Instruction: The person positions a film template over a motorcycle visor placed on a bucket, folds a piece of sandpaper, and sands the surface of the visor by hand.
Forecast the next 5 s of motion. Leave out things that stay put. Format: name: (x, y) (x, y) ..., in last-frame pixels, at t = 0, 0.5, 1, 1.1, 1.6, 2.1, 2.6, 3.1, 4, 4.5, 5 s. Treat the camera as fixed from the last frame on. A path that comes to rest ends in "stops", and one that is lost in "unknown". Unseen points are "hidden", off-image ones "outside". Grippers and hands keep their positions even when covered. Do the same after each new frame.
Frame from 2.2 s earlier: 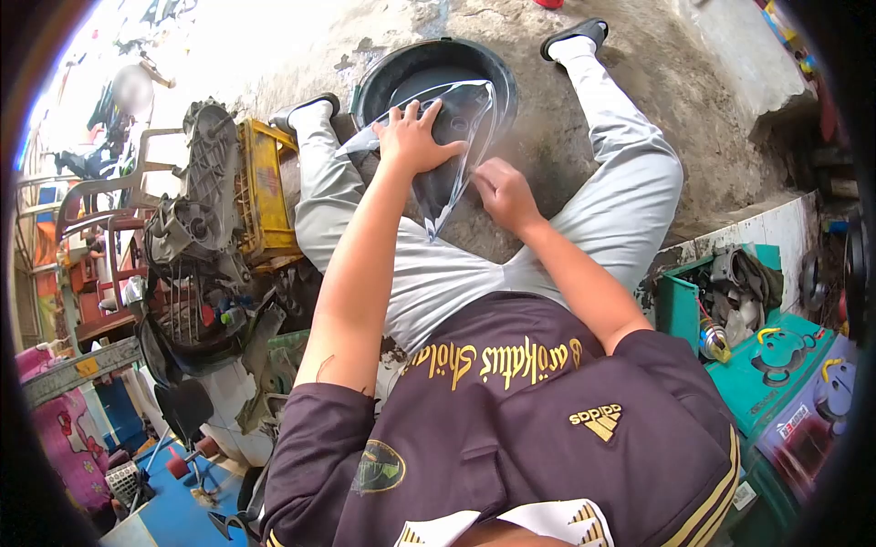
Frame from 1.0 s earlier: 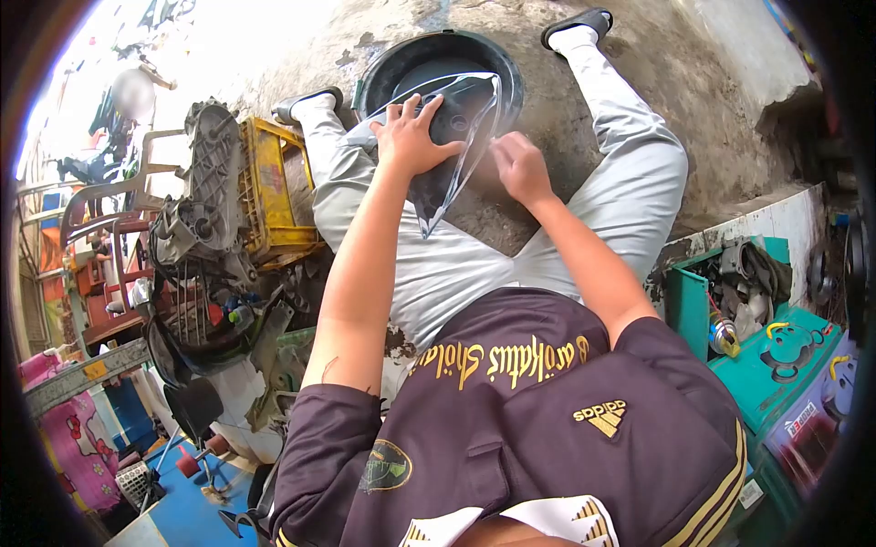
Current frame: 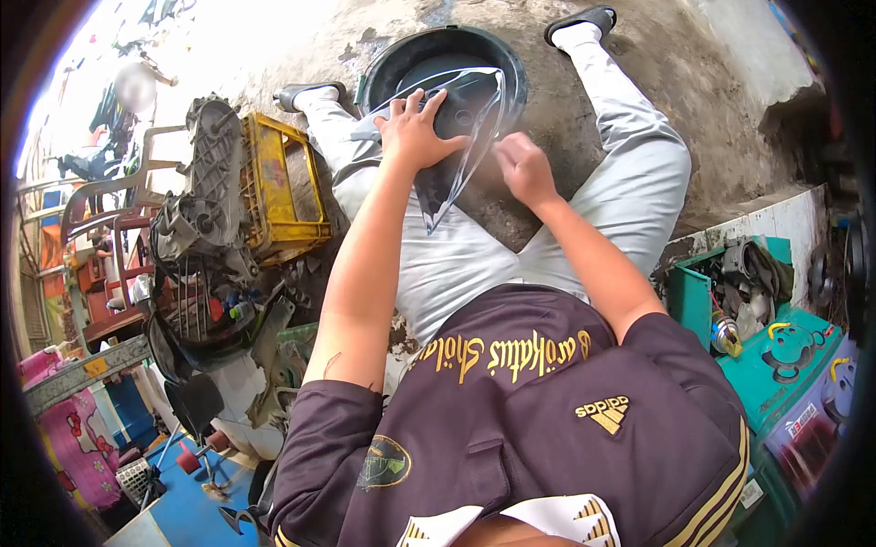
small folded piece of sandpaper: (495, 144) (491, 147) (488, 152) (484, 157) (492, 150) (496, 142) (495, 143) (482, 155) (486, 154) (487, 153) (495, 141)

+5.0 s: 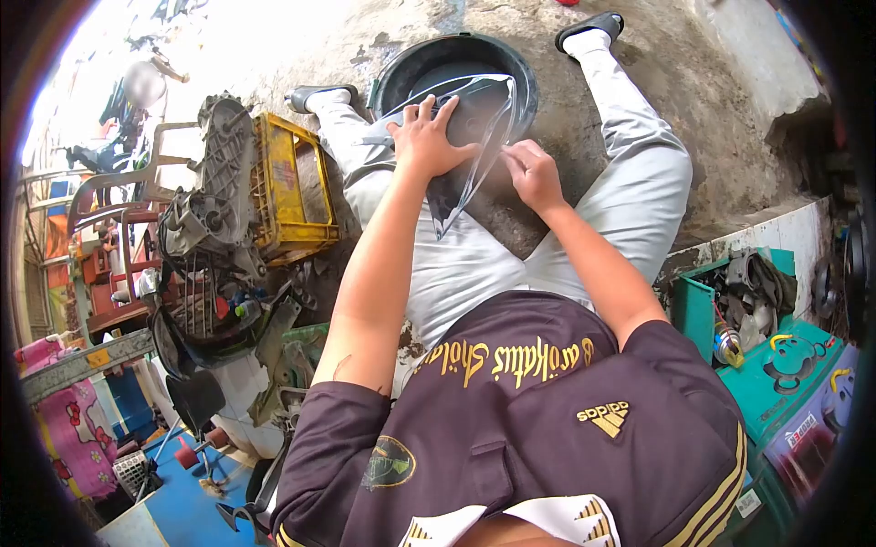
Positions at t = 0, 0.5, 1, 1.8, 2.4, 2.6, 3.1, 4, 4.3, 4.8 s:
small folded piece of sandpaper: (505, 149) (501, 160) (497, 156) (494, 160) (500, 153) (492, 167) (492, 171) (500, 149) stops

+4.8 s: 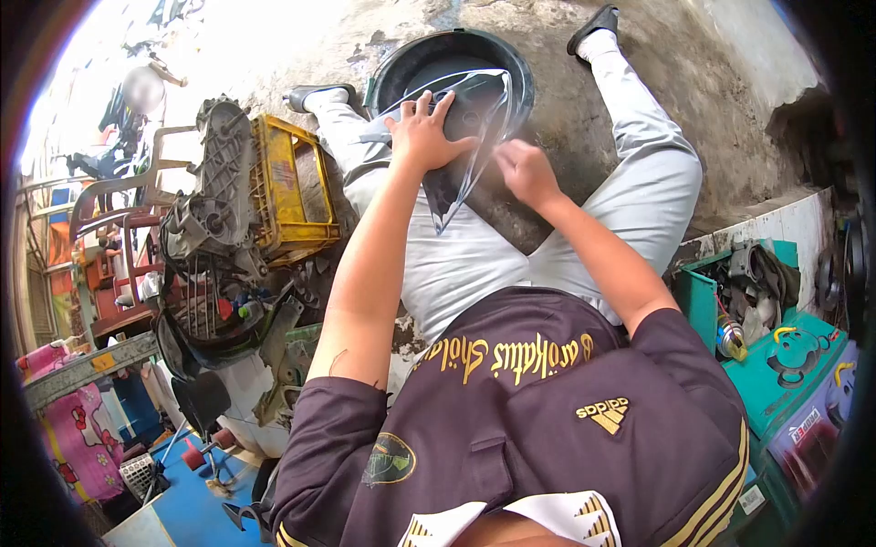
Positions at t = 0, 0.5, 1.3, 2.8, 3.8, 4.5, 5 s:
small folded piece of sandpaper: (495, 149) (498, 143) (505, 144) (476, 158) (486, 144) (492, 142) (489, 157)

